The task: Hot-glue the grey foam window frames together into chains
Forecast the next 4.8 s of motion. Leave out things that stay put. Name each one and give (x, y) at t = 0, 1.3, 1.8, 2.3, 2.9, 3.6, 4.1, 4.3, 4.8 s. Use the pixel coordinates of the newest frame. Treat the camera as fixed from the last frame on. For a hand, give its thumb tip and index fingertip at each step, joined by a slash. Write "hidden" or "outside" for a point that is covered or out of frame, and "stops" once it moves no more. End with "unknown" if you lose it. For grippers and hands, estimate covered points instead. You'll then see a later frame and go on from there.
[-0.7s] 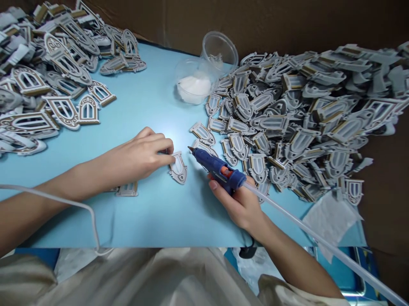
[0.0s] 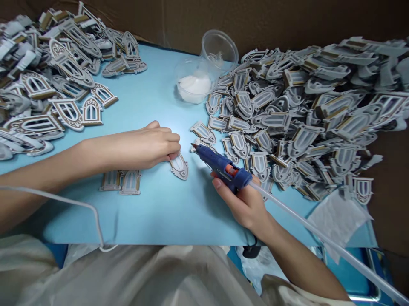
blue hot glue gun: (223, 167) (204, 171) (201, 174) (226, 168) (260, 159) (278, 162) (276, 159) (270, 159) (256, 161)
left hand: (171, 155)/(165, 162) (180, 178)/(174, 148) (175, 170)/(172, 152) (165, 151)/(168, 152) (161, 151)/(165, 161) (164, 152)/(163, 164) (130, 120)/(127, 130) unknown
right hand: (211, 177)/(213, 184) (198, 182)/(205, 190) (197, 185)/(209, 193) (209, 180)/(208, 180) (236, 171)/(232, 166) (248, 173)/(243, 170) (249, 170)/(244, 171) (245, 170)/(240, 170) (233, 171)/(229, 167)

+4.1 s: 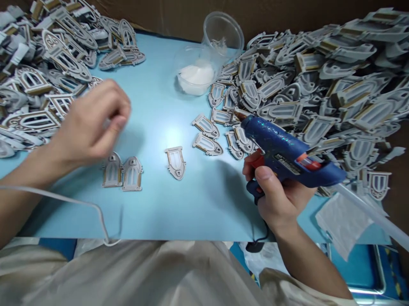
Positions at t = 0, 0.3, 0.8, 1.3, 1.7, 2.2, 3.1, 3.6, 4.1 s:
blue hot glue gun: (286, 153) (279, 154) (263, 156) (271, 160) (274, 160) (276, 163) (264, 163) (260, 161) (210, 175)
right hand: (256, 166)/(250, 167) (250, 166)/(246, 166) (238, 167)/(234, 163) (242, 173)/(235, 166) (244, 173)/(237, 164) (243, 176)/(238, 169) (236, 175)/(231, 165) (234, 176)/(228, 166) (204, 186)/(210, 195)

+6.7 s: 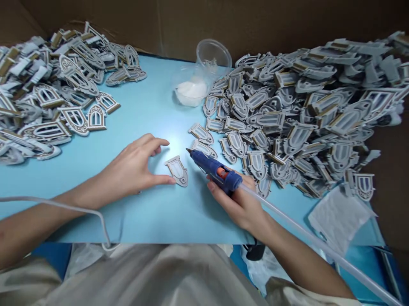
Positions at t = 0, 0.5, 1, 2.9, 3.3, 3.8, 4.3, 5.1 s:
blue hot glue gun: (215, 170) (200, 181) (198, 181) hidden hidden hidden (353, 169) (281, 156)
grey arched foam window frame: (177, 171) (176, 171) (176, 170) (177, 171) (177, 173) (177, 172) (178, 174) (179, 158)
left hand: (176, 176)/(169, 148) (174, 176)/(171, 158) (175, 176)/(172, 161) (174, 176)/(173, 163) (172, 178)/(174, 163) (156, 152)/(161, 142) (178, 188)/(170, 159) (139, 188)/(140, 164)
right hand: (208, 180)/(218, 192) (197, 191)/(208, 199) (197, 191)/(207, 200) unknown

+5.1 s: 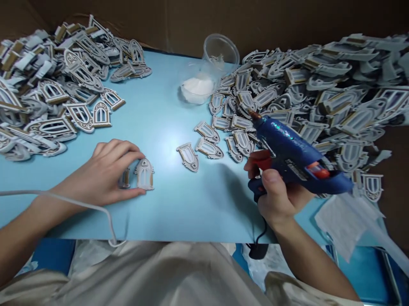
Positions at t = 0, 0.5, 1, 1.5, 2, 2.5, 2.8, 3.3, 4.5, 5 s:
blue hot glue gun: (295, 156) (215, 174) (196, 179) (196, 180) (191, 176) (192, 175) (192, 175) (191, 177) outside (304, 146)
grey arched foam window frame: (144, 174) (170, 166) (171, 164) (172, 164) (171, 166) (171, 165) (171, 165) (171, 165) (173, 166) (171, 173)
left hand: (145, 186)/(145, 162) (171, 185)/(168, 150) (175, 178)/(169, 154) (176, 178)/(169, 156) (175, 178)/(169, 154) (176, 178)/(169, 154) (176, 178)/(169, 154) (176, 178)/(170, 154) (176, 181)/(172, 148) (168, 175)/(175, 157)
right hand: (261, 169)/(252, 161) (205, 186)/(213, 194) (195, 188)/(205, 197) (194, 189)/(202, 197) (189, 186)/(202, 196) (189, 187)/(203, 196) (189, 187)/(205, 197) (191, 188)/(206, 198) (356, 114)/(324, 126) (270, 157)/(256, 154)

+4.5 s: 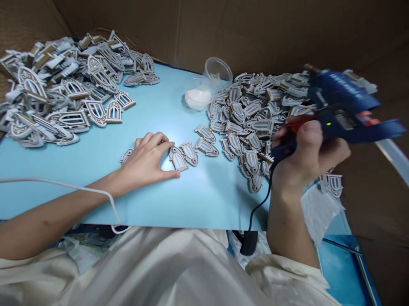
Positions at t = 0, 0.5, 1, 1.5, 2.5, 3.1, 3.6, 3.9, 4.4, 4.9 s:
blue hot glue gun: (345, 110) (278, 139) (240, 152) (205, 168) (193, 171) (192, 171) (192, 171) (192, 170) (384, 150) (367, 147)
grey arched foam window frame: (178, 159) (176, 163) (171, 167) (174, 164) (177, 163) (176, 163) (176, 162) (177, 162) (178, 168) (178, 168)
left hand: (178, 174)/(175, 145) (172, 168)/(178, 152) (174, 177)/(178, 153) (177, 177)/(171, 153) (178, 173)/(173, 156) (178, 174)/(173, 157) (178, 173)/(173, 157) (179, 173)/(173, 157) (179, 178)/(173, 161) (178, 177)/(173, 161)
right hand: (306, 117)/(290, 125) (256, 146)/(246, 147) (224, 164)/(217, 162) (200, 176)/(211, 187) (192, 179)/(201, 188) (191, 181)/(202, 188) (192, 180)/(202, 188) (190, 181)/(200, 190) (360, 88)/(326, 99) outside/(394, 145)

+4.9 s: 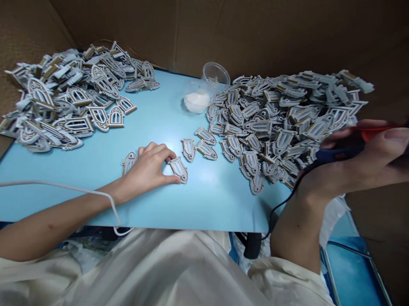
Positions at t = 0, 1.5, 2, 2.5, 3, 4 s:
blue hot glue gun: (364, 146) (361, 126) (254, 145) (235, 159) (244, 161) (278, 158)
grey arched foam window frame: (178, 170) (178, 159) stops
left hand: (179, 179)/(174, 163) (151, 79)/(135, 96) (123, 125)/(102, 135) (185, 199)/(171, 202) (205, 202)/(187, 205) (210, 197)/(195, 205)
right hand: outside/(390, 144) (320, 135)/(310, 135) (241, 154)/(231, 154) (209, 173)/(207, 170) (209, 182)/(215, 164) (231, 171)/(235, 164)

